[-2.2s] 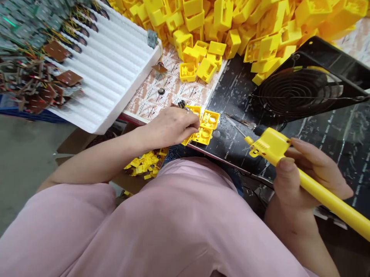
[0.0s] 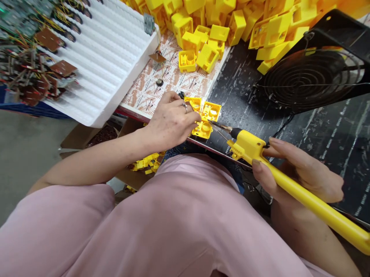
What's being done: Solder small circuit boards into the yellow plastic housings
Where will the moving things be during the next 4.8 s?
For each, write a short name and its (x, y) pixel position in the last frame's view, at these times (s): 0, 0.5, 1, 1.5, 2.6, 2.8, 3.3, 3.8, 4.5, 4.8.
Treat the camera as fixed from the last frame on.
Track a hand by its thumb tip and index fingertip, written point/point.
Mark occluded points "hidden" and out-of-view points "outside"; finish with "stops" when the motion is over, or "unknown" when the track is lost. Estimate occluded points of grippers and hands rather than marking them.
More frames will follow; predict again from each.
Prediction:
yellow soldering iron: (269, 168) (250, 165) (270, 118) (302, 45) (226, 49) (243, 60) (246, 65) (242, 67) (228, 59) (235, 70)
yellow plastic housing: (187, 62) (187, 62) (187, 62) (185, 66) (182, 76) (184, 78) (188, 80) stops
yellow plastic housing: (208, 58) (208, 58) (208, 58) (208, 58) (212, 69) (215, 81) (227, 82) (223, 90) (218, 86) (220, 84)
wired green and brown circuit boards: (157, 57) (157, 57) (157, 57) (157, 57) (157, 57) (157, 57) (161, 66) (164, 74) (172, 84) (180, 97)
left hand: (195, 118)/(191, 123) (195, 117)/(189, 120) (197, 117)/(190, 122) (190, 78)/(192, 78) (183, 89)/(190, 77) (184, 88)/(194, 78) (158, 45)/(168, 47) (163, 67)/(169, 72) (170, 78)/(177, 82) (181, 82)/(186, 85)
right hand: (248, 156)/(271, 133) (230, 155)/(241, 163) unknown

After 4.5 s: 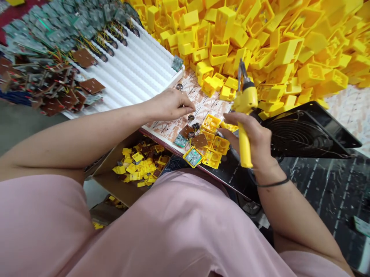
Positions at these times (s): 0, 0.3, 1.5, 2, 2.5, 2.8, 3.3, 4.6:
yellow soldering iron: (245, 115) (249, 125) (267, 163) (266, 142) (226, 113) (229, 113) hidden (250, 161)
wired green and brown circuit boards: (188, 114) (193, 125) (194, 125) (196, 125) (197, 126) (196, 126) (196, 127) hidden
left hand: (190, 111)/(193, 113) (198, 115)/(200, 116) (201, 117)/(201, 119) (204, 121)/(204, 121) (204, 123)/(204, 123) (203, 122)/(207, 122) (201, 115)/(205, 116) (205, 114)/(203, 115)

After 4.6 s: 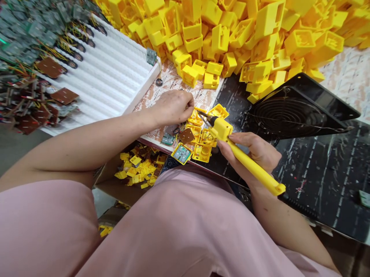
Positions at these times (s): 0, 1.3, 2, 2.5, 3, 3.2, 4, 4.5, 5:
yellow soldering iron: (237, 150) (236, 147) (251, 145) (257, 148) (252, 146) (253, 146) (241, 148) (238, 149) (263, 129)
left hand: (190, 107)/(190, 108) (190, 107)/(191, 108) (189, 107)/(189, 107) (189, 106)/(191, 106) (188, 112)/(188, 114) (188, 113)/(187, 115) stops
right hand: (217, 141)/(227, 142) (216, 139)/(223, 140) (230, 137)/(238, 132) (233, 140)/(246, 123) (232, 141)/(238, 122) (234, 140)/(237, 125) (217, 144)/(224, 143) (216, 150)/(222, 146) (235, 135)/(243, 110)

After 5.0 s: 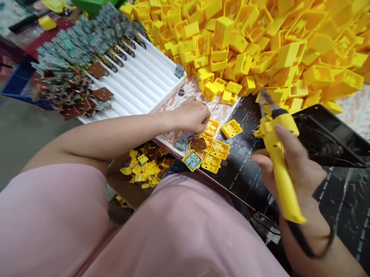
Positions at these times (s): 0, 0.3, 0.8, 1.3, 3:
yellow soldering iron: (276, 150) (253, 128) (247, 124) (248, 125) (326, 194)
yellow plastic housing: (231, 129) (230, 129) (231, 129) (230, 131) (226, 136)
wired green and brown circuit boards: (179, 71) (179, 71) (184, 73) (188, 88) hidden
left hand: (201, 123)/(199, 126) (201, 124)/(201, 126) (181, 87)/(185, 85) (217, 79)/(207, 82) (213, 124)/(213, 126)
right hand: (247, 151)/(258, 129) (231, 134)/(236, 127) (227, 132)/(234, 123) (225, 135)/(232, 124) (320, 204)/(350, 165)

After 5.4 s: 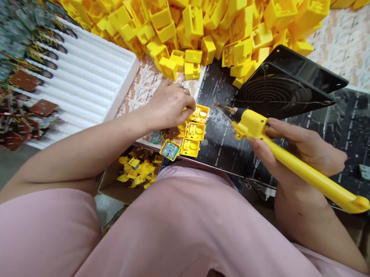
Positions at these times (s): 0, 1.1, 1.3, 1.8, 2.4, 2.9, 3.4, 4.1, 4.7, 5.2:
yellow soldering iron: (272, 146) (245, 144) (241, 144) (238, 144) (257, 128) (229, 114) (225, 104) (227, 101) (231, 110) (273, 158)
yellow plastic housing: (200, 114) (200, 114) (200, 114) (200, 114) (200, 114) (200, 114) (200, 114) (200, 114) (191, 120) hidden
yellow plastic housing: (170, 150) (170, 150) (170, 150) (170, 150) (170, 150) (170, 150) (170, 150) (170, 150) (161, 158) hidden
yellow plastic housing: (190, 148) (190, 148) (190, 148) (190, 148) (190, 148) (190, 148) (190, 148) (190, 148) (179, 159) hidden
yellow plastic housing: (196, 131) (196, 131) (196, 131) (196, 131) (196, 131) (196, 131) (196, 131) (196, 131) (186, 138) hidden
left hand: (189, 108)/(188, 111) (194, 105)/(192, 109) (194, 106)/(191, 109) (193, 105)/(192, 108) (193, 106)/(194, 108) (196, 105)/(200, 102) (189, 106)/(192, 107) (193, 101)/(199, 100) (192, 139)/(193, 124) (159, 140)/(163, 142)
right hand: (245, 141)/(263, 123) (224, 136)/(235, 127) (225, 137)/(231, 129) (220, 139)/(232, 141) (230, 138)/(231, 125) (218, 126)/(212, 121) (216, 118)/(207, 110) (217, 114)/(211, 106) (224, 127)/(215, 118) (242, 158)/(248, 160)

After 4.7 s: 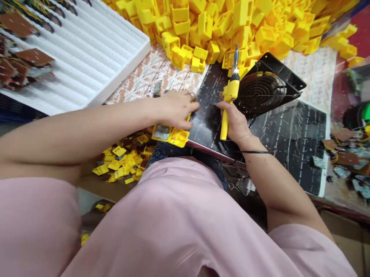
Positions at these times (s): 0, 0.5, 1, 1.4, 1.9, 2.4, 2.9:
yellow soldering iron: (228, 100) (261, 133) (318, 102) (337, 130) (335, 136) (305, 91) (209, 87)
black square fan: (266, 86) (266, 86) (262, 90) (277, 108) (278, 113) (252, 83) (253, 81)
handful of yellow plastic housings: hidden hidden (257, 54) (252, 88) (219, 96) (196, 98) (184, 97)
left hand: (191, 123)/(192, 111) (161, 118)/(163, 123) (266, 38)/(269, 45) (286, 86)/(282, 82) (235, 95)/(235, 90) (203, 93)/(205, 92) (174, 95)/(176, 96)
right hand: (220, 115)/(214, 106) (236, 138)/(242, 135) (270, 106)/(304, 95) (286, 128)/(320, 122) (285, 131)/(319, 130) (270, 92)/(294, 86) (201, 107)/(196, 97)

